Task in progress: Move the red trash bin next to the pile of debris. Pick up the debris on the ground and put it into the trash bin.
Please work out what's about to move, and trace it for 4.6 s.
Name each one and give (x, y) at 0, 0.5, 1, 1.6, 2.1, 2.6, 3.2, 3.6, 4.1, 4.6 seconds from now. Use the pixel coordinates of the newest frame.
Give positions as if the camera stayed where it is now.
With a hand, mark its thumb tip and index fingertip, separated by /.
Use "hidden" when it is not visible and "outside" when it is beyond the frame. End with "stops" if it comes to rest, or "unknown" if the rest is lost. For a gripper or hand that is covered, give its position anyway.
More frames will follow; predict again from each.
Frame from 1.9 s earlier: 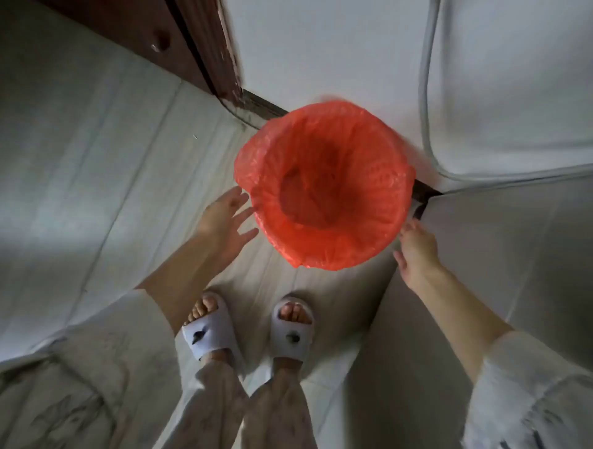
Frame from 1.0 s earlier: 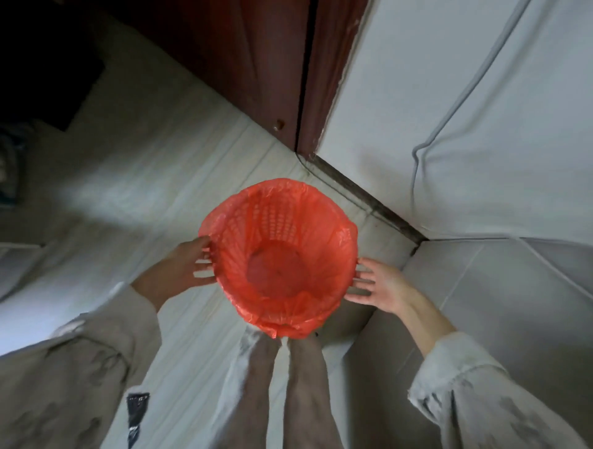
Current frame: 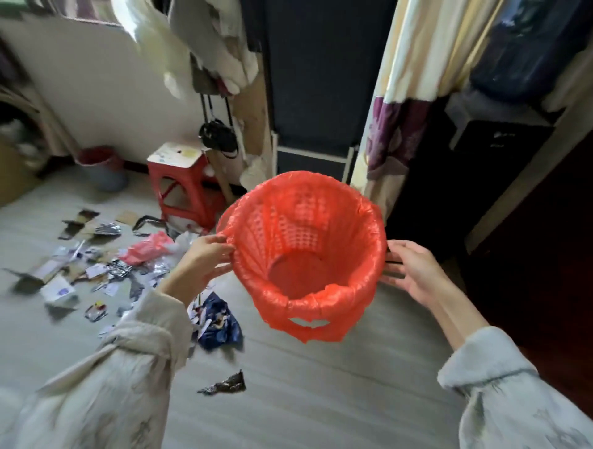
red trash bin with liner: (305, 253) (106, 214) outside outside (8, 169) (1, 268) (21, 318) (23, 310) (3, 314) (3, 314)
left hand: (234, 250)/(241, 241) outside outside outside outside outside outside outside outside (47, 245)/(56, 246)
right hand: (387, 244)/(382, 245) (144, 173)/(136, 177) outside outside outside outside (2, 262)/(1, 262) outside/(7, 258) (14, 233)/(19, 237) (75, 246)/(81, 248)

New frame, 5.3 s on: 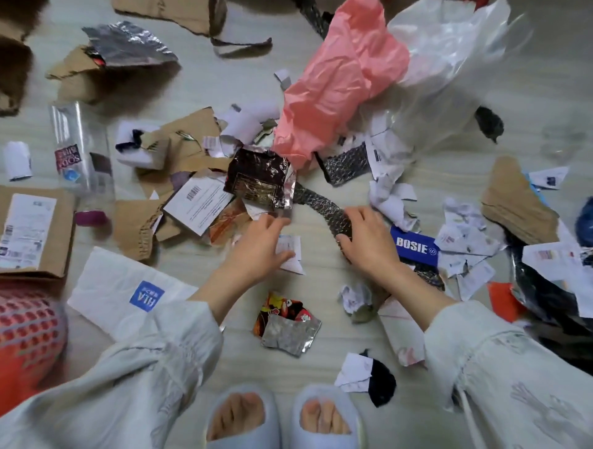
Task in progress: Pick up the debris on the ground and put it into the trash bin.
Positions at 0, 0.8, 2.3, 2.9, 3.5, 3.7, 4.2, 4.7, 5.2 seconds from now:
short black bubble wrap strip: (329, 211) (326, 227) outside stops
torn white paper piece: (290, 254) (297, 254) outside hidden hidden hidden hidden hidden hidden
white FILA paper bag: (130, 294) (130, 294) (130, 294) (130, 294) (126, 308) (111, 306) hidden hidden (101, 235)
colorful foil snack wrapper: (287, 324) (287, 324) (287, 324) (274, 318) (282, 312) (263, 299) outside outside outside
left hand: (294, 251)/(289, 216) (292, 254)/(294, 233) outside (220, 328)/(186, 277) (172, 334)/(178, 296) (138, 335)/(147, 287) unknown
right hand: (337, 234)/(344, 206) (334, 236)/(336, 231) outside (270, 342)/(279, 293) (284, 303)/(290, 296) (260, 289)/(265, 298) outside outside (162, 232)/(158, 220)

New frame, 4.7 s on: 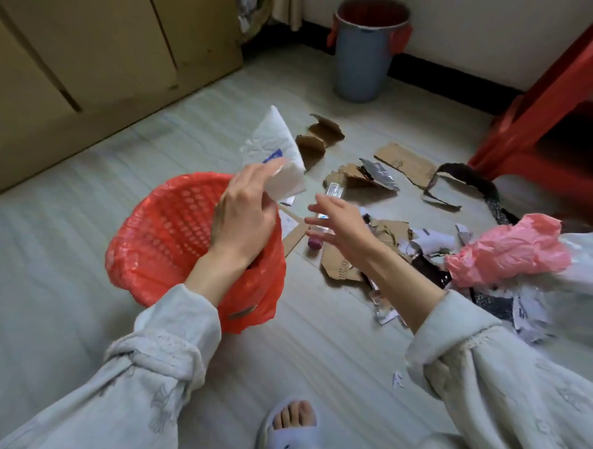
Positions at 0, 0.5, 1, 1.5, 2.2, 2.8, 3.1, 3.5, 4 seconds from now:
red trash bin with liner: (190, 248) (190, 248) (190, 248) (190, 248) (190, 248) (190, 248) (209, 259) (231, 251) (222, 246)
white FILA paper bag: (274, 156) (404, 258) (385, 279) (375, 272) (358, 247) (232, 242) (243, 261) (252, 263) (243, 253)
colorful foil snack wrapper: (301, 261) (245, 278) (245, 278) (245, 278) (245, 278) (245, 278) (245, 278) hidden hidden
left hand: (263, 193)/(279, 156) (381, 282)/(409, 274) (381, 280)/(389, 237) (363, 284)/(369, 235) (352, 250)/(352, 243) (220, 253)/(215, 245) (243, 265)/(235, 244) (274, 259)/(280, 243) (356, 266)/(367, 256)
right hand: (316, 195)/(309, 202) (413, 273)/(404, 266) (403, 299)/(390, 291) (410, 293)/(389, 294) (391, 245)/(378, 233) (258, 259)/(268, 262) (277, 298)/(290, 273) (294, 294)/(309, 277) (374, 308)/(372, 280)

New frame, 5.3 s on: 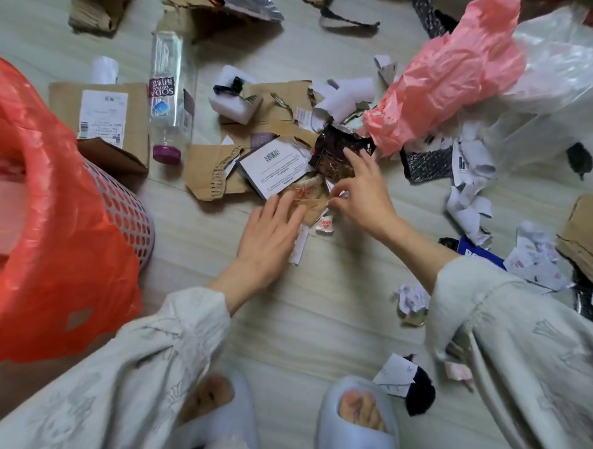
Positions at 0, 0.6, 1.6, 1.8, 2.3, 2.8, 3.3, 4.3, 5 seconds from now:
clear orange-stained wrapper: (306, 194) (282, 237) (291, 253) (279, 251) (9, 234) hidden hidden hidden hidden
dark brown foil wrapper: (339, 153) (348, 217) (341, 239) (328, 234) (117, 48) outside outside stops
brown tape strip: hidden (341, 181) (341, 181) (341, 181) (341, 181) (341, 181) (341, 181) (343, 189) (229, 167)
small white and red paper scraps: (322, 225) (322, 225) (322, 225) (322, 225) (322, 225) (322, 225) (322, 225) (296, 271) (140, 174)
left hand: (286, 241)/(302, 205) (267, 283)/(288, 257) (274, 283)/(279, 279) (257, 274)/(267, 262) outside outside outside/(4, 196) (290, 277)/(290, 277) (94, 185)/(119, 166)
right hand: (332, 197)/(330, 194) (349, 280)/(345, 271) (365, 271)/(354, 271) (366, 276)/(356, 266) (130, 67)/(154, 95) outside (115, 192)/(98, 166) (343, 231)/(335, 224) (233, 180)/(214, 142)

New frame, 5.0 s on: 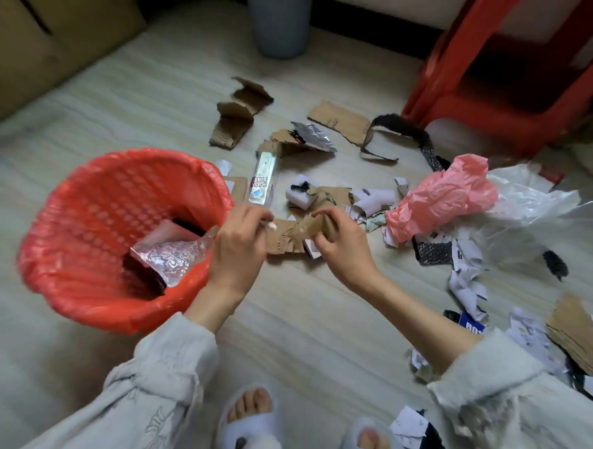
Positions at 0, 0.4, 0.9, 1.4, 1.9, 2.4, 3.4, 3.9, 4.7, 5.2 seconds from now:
brown tape strip: (310, 229) (180, 200) (187, 244) (187, 244) (187, 244) (187, 244) hidden hidden hidden hidden
white barcode card: (312, 248) (312, 248) (312, 248) (322, 244) (331, 263) (329, 262) (223, 155) (184, 244) stops
tiny white paper scrap: (292, 219) (292, 219) (292, 219) (292, 219) (292, 219) (296, 222) (182, 166) hidden hidden hidden
small curled white paper: (223, 168) (223, 168) (223, 168) (223, 168) (223, 168) (223, 168) hidden hidden (220, 169) (238, 164)
left hand: (258, 226)/(268, 220) (127, 230)/(135, 188) (274, 240)/(291, 217) (282, 255)/(295, 225) (291, 258)/(291, 241) (283, 248)/(283, 246) (153, 174)/(161, 167) (152, 182)/(161, 160) (245, 171)/(234, 166) (237, 166)/(239, 160)
right hand: (317, 234)/(311, 214) (162, 217)/(180, 175) (328, 227)/(325, 214) (335, 277)/(324, 253) (343, 282)/(338, 265) (337, 278)/(336, 259) (258, 168)/(237, 157) (229, 194)/(218, 175) (299, 208)/(298, 192) (302, 204)/(295, 184)

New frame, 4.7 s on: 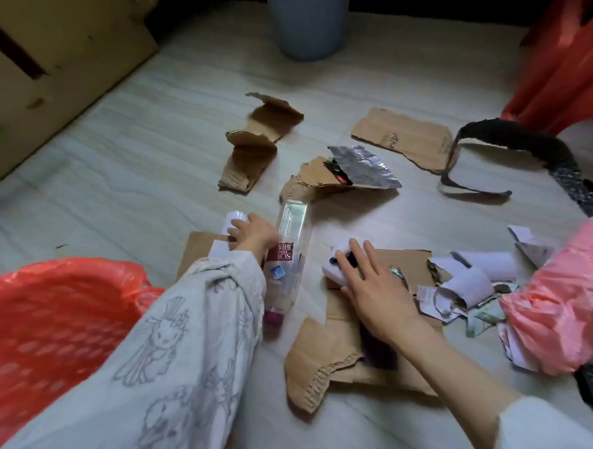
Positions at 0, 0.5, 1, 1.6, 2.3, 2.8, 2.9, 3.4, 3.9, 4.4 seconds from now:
small curled white paper: (233, 222) (255, 217) (281, 211) (87, 258) (102, 424) stops
white foam block with black tape: (343, 263) (345, 263) (364, 281) (207, 272) (128, 391) stops
bunch of curled white paper scraps: (468, 285) (468, 285) (468, 285) (468, 285) (468, 285) (466, 284) (458, 283) (453, 315) (485, 443) (484, 426)
flat cardboard with purple stamp: (382, 319) (382, 319) (382, 319) (382, 319) (382, 319) (382, 319) (382, 319) (379, 323) (372, 352) (371, 335)
left hand: (263, 231)/(249, 221) (251, 223)/(255, 211) (269, 222)/(276, 217) outside (276, 435)/(314, 373) (402, 364)/(407, 327) (398, 355)/(402, 321) (460, 343)/(455, 294) (453, 447)/(463, 422) (430, 424)/(457, 408)
right hand: (346, 292)/(343, 262) (350, 282)/(337, 249) (371, 314)/(363, 278) outside/(36, 383) (425, 424)/(415, 332) (470, 333)/(461, 290) (457, 304)/(463, 263) (455, 336)/(461, 287) outside/(499, 413) outside/(541, 416)

